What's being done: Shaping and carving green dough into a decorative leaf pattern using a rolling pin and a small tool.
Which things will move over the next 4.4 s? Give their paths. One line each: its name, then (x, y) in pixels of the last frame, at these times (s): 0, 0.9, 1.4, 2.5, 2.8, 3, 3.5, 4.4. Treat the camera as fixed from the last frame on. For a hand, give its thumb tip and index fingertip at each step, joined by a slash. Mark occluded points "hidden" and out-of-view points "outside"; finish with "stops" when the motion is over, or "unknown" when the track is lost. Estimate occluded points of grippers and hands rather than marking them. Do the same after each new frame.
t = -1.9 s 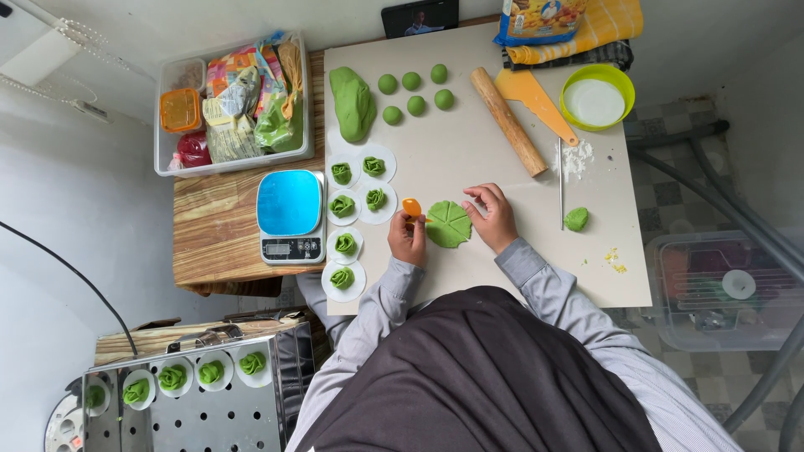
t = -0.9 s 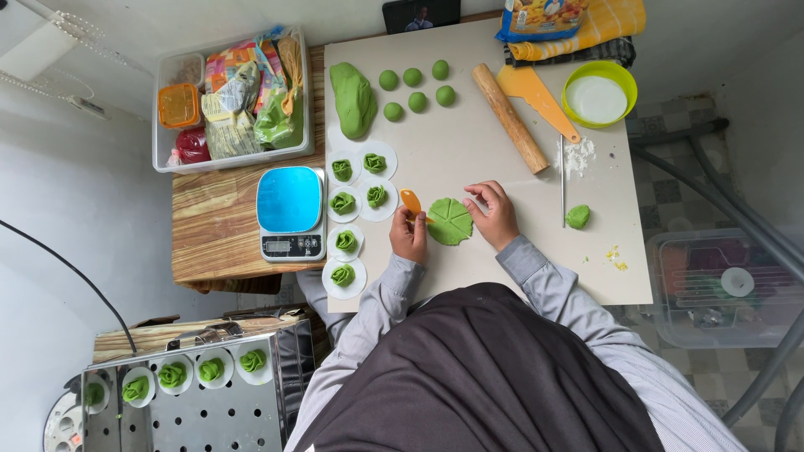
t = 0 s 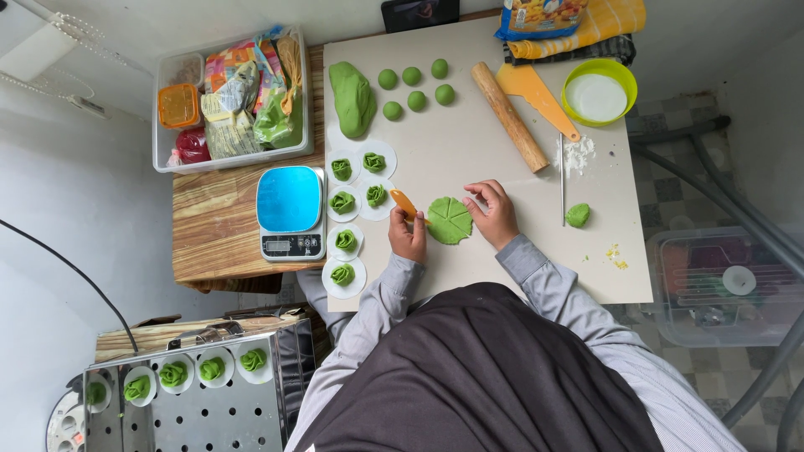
small orange plastic scraper: (408, 208) (418, 211) (431, 214) (439, 218) (435, 224) (433, 223) (429, 229) (422, 231)
left hand: (419, 214)/(412, 211) (429, 213)/(421, 213) (438, 219)/(431, 214) (444, 220)/(439, 219) (441, 224)/(438, 224) (440, 224)/(435, 224) (436, 228)/(431, 228) (427, 236)/(425, 231)
right hand: (465, 199)/(467, 190) (465, 198)/(467, 189) (466, 196)/(467, 188) (464, 197)/(466, 189) (464, 198)/(464, 189) (463, 199)/(464, 190) (462, 201)/(464, 194) (455, 218)/(451, 211)

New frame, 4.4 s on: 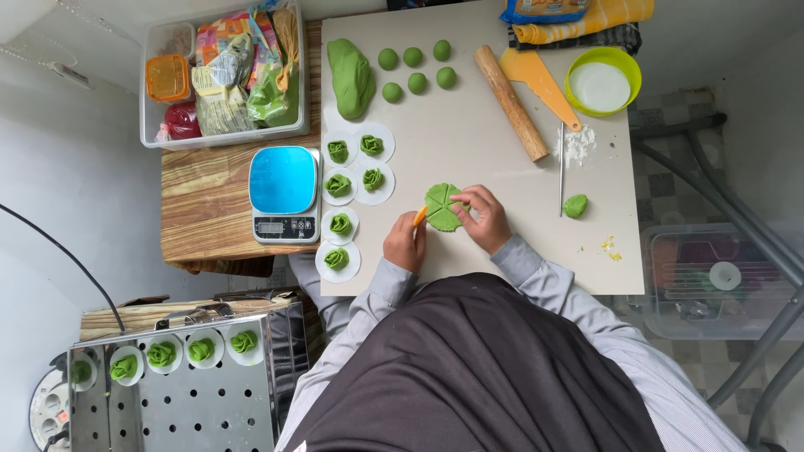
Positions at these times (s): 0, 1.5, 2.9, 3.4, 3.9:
small orange plastic scraper: (421, 216) (456, 220) (482, 233) (500, 203) (501, 206)
left hand: (425, 221)/(423, 216) (432, 230)/(428, 214) (435, 232)/(433, 215) (442, 226)/(439, 222) (441, 217)/(436, 215)
right hand: (455, 204)/(452, 196) (440, 229)/(447, 213) (463, 241)/(475, 218) (488, 211)/(501, 182) (438, 223)/(439, 209)

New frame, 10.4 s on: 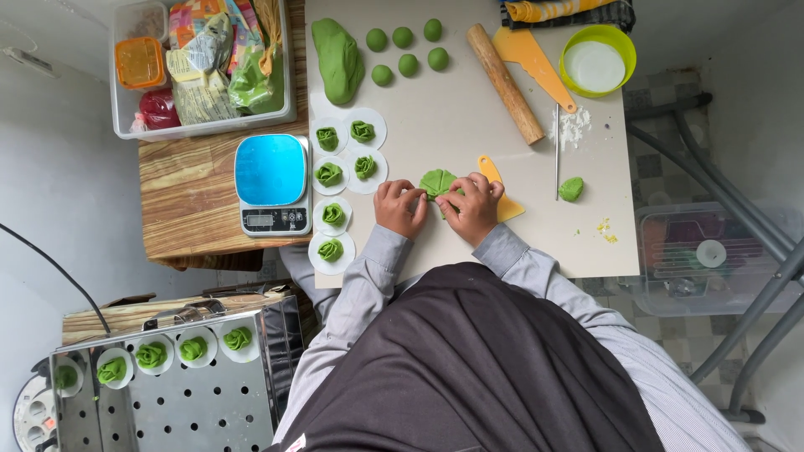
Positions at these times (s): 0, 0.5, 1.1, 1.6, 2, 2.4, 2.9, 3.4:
right hand: (439, 198)/(446, 203) (440, 197)/(449, 204) (438, 197)/(448, 202) (438, 197)/(447, 202) (437, 197)/(446, 202) (437, 197)/(446, 201) (438, 197)/(446, 201) (453, 180)/(452, 180)

